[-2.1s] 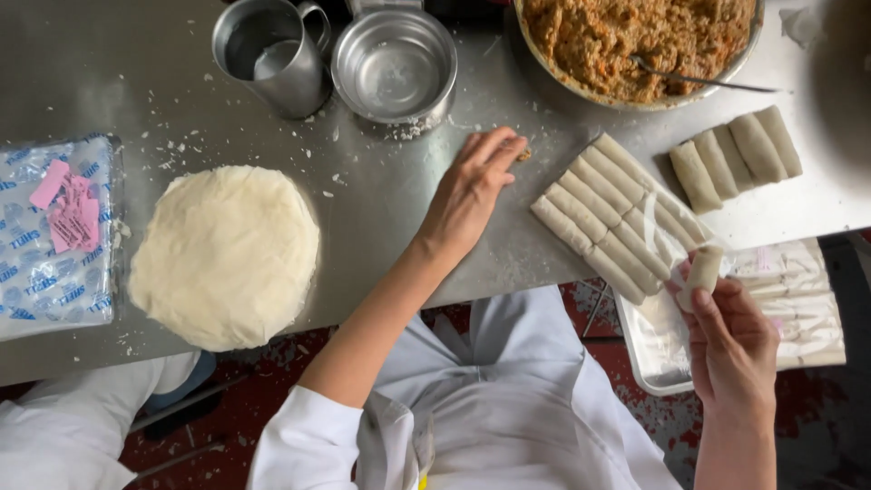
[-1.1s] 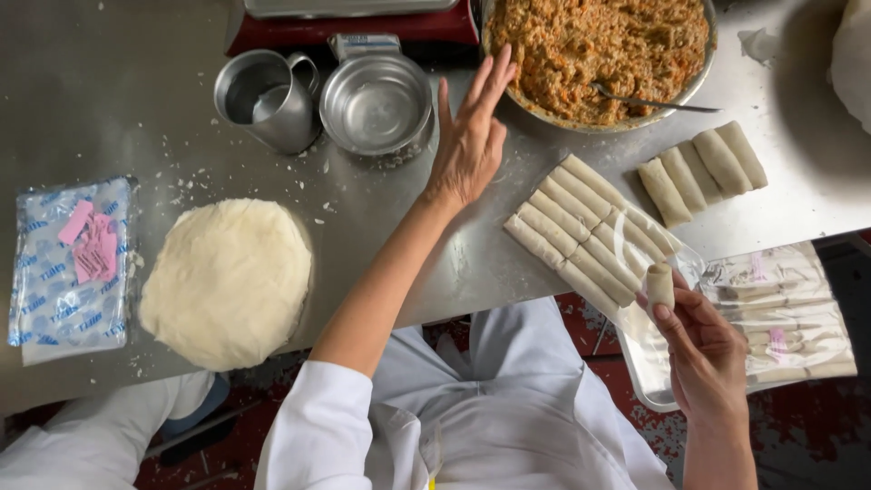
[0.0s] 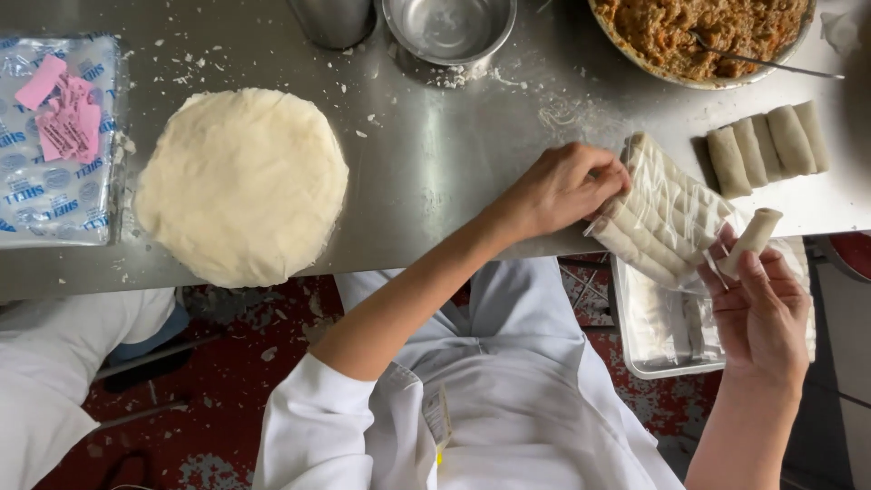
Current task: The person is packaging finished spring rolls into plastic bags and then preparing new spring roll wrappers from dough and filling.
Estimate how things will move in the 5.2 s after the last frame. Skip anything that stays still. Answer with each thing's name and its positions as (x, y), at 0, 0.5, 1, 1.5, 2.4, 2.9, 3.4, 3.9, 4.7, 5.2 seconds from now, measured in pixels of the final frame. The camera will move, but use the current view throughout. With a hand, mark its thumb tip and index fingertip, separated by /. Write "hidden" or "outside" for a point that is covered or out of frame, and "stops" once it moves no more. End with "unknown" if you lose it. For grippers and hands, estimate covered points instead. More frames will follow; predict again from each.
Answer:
clear plastic bag of spring rolls: (661, 214) (508, 199) (540, 183) (529, 199) (514, 192) (513, 194) (518, 190) (514, 195) stops
spring roll: (750, 241) (607, 202) (524, 215) (490, 154) (485, 240) (482, 245) (493, 230) (550, 217) (563, 243) (609, 234)
spring roll: hidden (534, 236) (534, 236) (534, 236) (534, 236) (532, 235) (674, 198) (709, 156) stops
left hand: (616, 176)/(617, 195) (438, 258)/(440, 224) (529, 224)/(496, 135) (495, 152)/(490, 146) (519, 239)/(508, 187) (522, 247)/(515, 196) (496, 244)/(504, 198) (531, 211)/(535, 191) (595, 252)/(598, 222) (437, 221)/(434, 179)
right hand: (744, 256)/(742, 246) (611, 226)/(603, 212) (550, 235)/(569, 206) (602, 213)/(606, 207) (600, 221)/(593, 222) (587, 228)/(581, 233) (719, 201)/(717, 204) (717, 182)/(744, 159) (565, 255)/(578, 216) (630, 241)/(647, 206)

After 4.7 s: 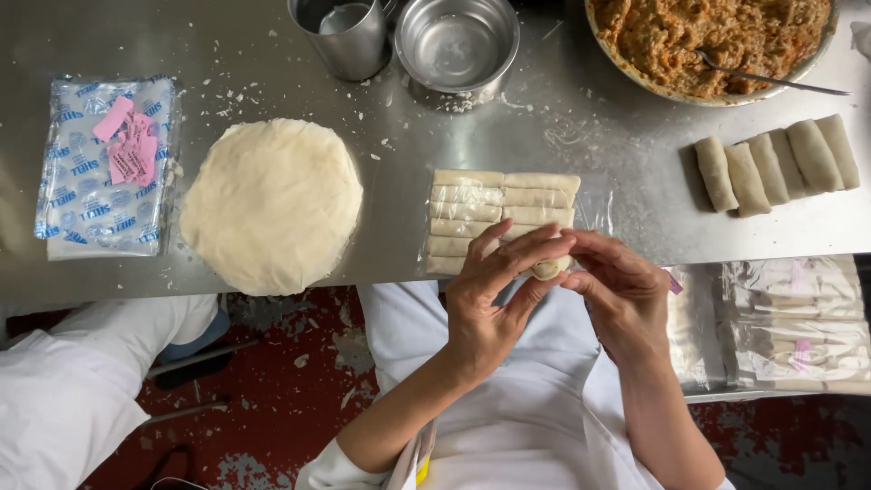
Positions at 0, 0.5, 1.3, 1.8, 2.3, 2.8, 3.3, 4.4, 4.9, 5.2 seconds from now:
clear plastic bag of spring rolls: (504, 218) (503, 220) (503, 225) (499, 228) (509, 221) outside outside outside outside (563, 125)
spring roll: (547, 264) (605, 254) (535, 253) hidden hidden hidden hidden hidden hidden hidden
left hand: (572, 274)/(571, 245) (425, 242)/(422, 204) (486, 242)/(489, 204) (579, 187)/(577, 166) (585, 173)/(588, 184) (547, 227)/(513, 171) (563, 210)/(532, 149) (584, 211)/(552, 150) (574, 220)/(554, 158) (469, 268)/(431, 231)
right hand: (555, 274)/(568, 237) (627, 260)/(640, 227) (579, 261)/(583, 218) (590, 268)/(631, 194) (600, 273)/(647, 222) outside outside outside outside (673, 82)/(680, 131)

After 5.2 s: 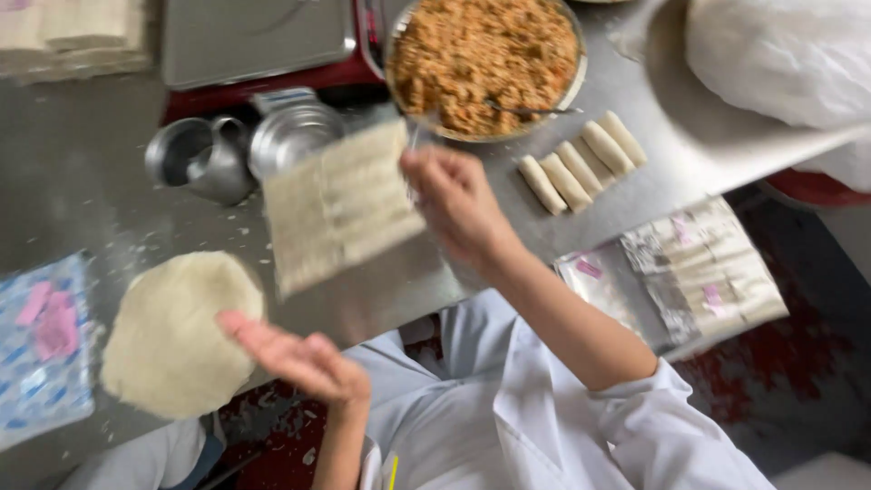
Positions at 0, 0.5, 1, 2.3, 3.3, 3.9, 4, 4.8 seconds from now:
clear plastic bag of spring rolls: (343, 204) (393, 261) (392, 264) (407, 272) (384, 260) (436, 327) (456, 348) (618, 314)
pink paper label: (588, 268) (588, 268) (588, 268) (484, 237) hidden (460, 352) (481, 372) (633, 324)
left hand: (312, 335)/(256, 320) (418, 307)/(396, 260) (361, 316)/(352, 290) (468, 226)/(463, 224) (445, 276)/(417, 221) (450, 346)/(440, 313) (480, 372)/(463, 334) (626, 319)/(606, 318)
right hand: (405, 150)/(429, 182) (547, 261)/(541, 266) (592, 267)/(594, 268) (488, 232)/(495, 211) (452, 270)/(454, 200) (494, 428)/(481, 380) (553, 408)/(542, 391) (661, 341)/(667, 339)

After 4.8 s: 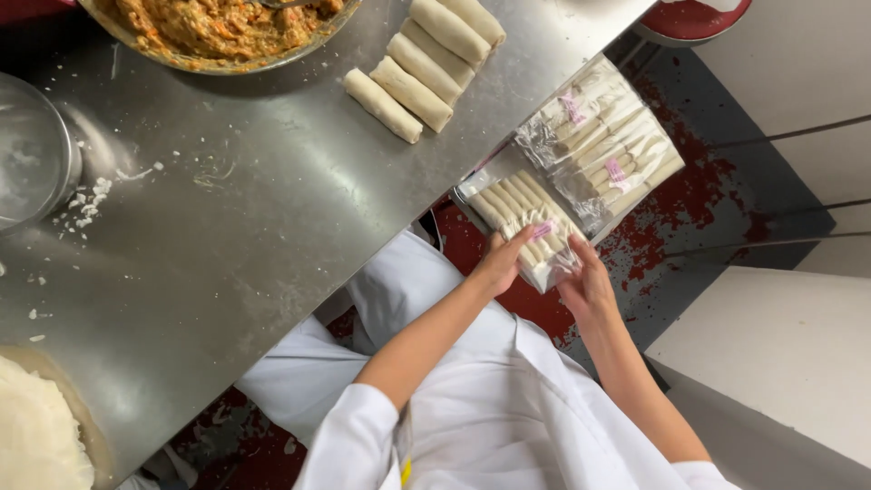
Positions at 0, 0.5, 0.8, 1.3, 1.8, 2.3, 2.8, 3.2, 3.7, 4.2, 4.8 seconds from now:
clear plastic bag of spring rolls: (524, 225) (519, 208) (517, 205) (519, 205) (517, 227) stops
pink paper label: (540, 230) (536, 214) (532, 213) (531, 215) (529, 224) stops
left hand: (532, 228)/(515, 231) (524, 238)/(496, 225) (523, 247)/(497, 224) (526, 268)/(517, 239) (395, 342)/(406, 300) (305, 355)/(302, 332) (319, 351)/(311, 332) (317, 351)/(309, 331) (306, 398)/(296, 376) outside outside
right hand: (569, 241)/(575, 235) (569, 226)/(565, 224) (569, 239)/(573, 224) (565, 250)/(573, 238) (524, 215)/(510, 214) (489, 203)/(476, 155) (529, 119)/(513, 112) (511, 152)/(489, 120) (401, 241)/(415, 219) outside outside

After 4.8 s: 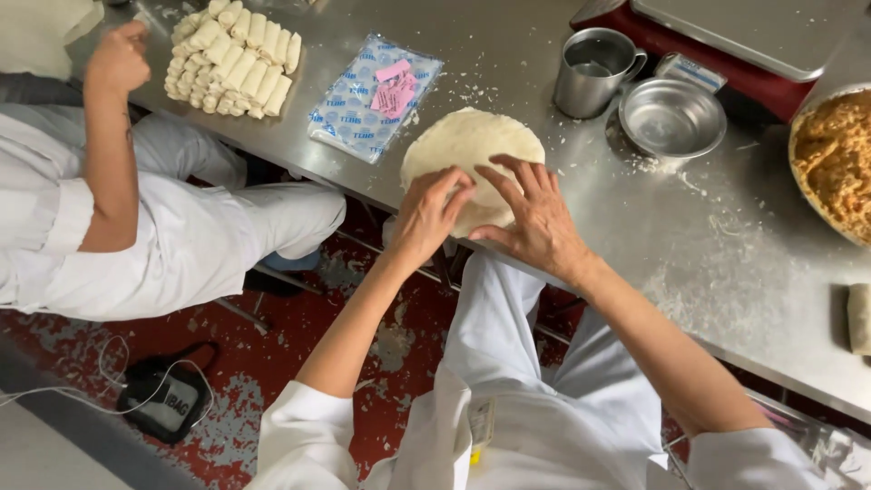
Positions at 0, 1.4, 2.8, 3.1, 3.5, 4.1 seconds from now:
thin spring roll wrapper: (474, 169) (664, 261) (656, 262) (660, 260) (665, 255) (662, 264)
left hand: (472, 195)/(467, 196) (648, 264)/(669, 241) (612, 313)/(678, 267) (625, 299)/(637, 248) (656, 295)/(656, 276) (629, 302)/(650, 243)
right hand: (474, 229)/(484, 178) (625, 144)/(644, 147) outside outside outside outside

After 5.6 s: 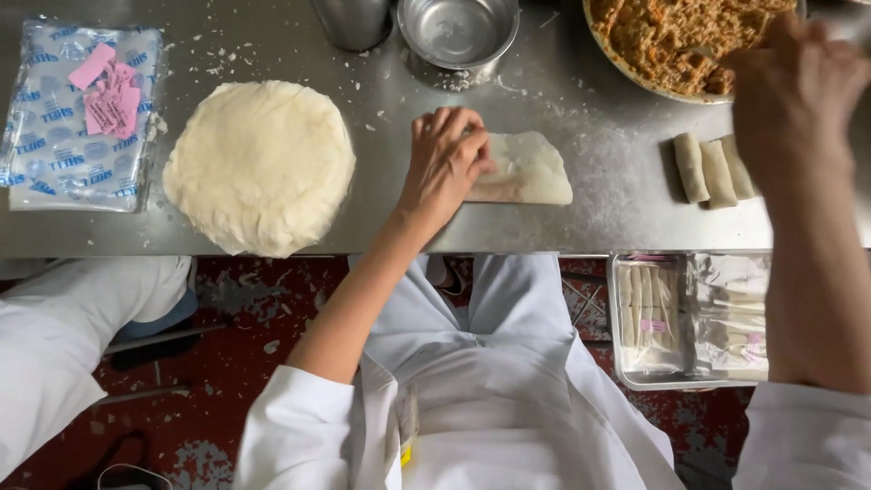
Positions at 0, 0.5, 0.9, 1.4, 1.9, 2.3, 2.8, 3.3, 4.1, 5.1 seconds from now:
thin spring roll wrapper: (512, 169) (488, 169) (491, 170) (491, 170) (508, 162) (490, 159) (489, 161) (487, 164) (492, 167) (490, 156)
metal fork: (710, 56) (735, 77) stops
left hand: (492, 169)/(478, 153) (474, 222)/(489, 193) (447, 204)/(445, 195) (438, 202)/(441, 199) (483, 204)/(501, 178) (487, 209)/(506, 178) (496, 219)/(499, 182) (492, 220)/(497, 183) (487, 210)/(484, 156) (476, 155)/(480, 152)
right hand: (756, 69)/(727, 61) (497, 224)/(489, 183) (539, 202)/(539, 169) (464, 205)/(455, 176) (554, 200)/(536, 187) (513, 194)/(507, 186) (424, 79)/(445, 53) (495, 160)/(485, 121) (505, 172)/(497, 156) (511, 162)/(510, 149)

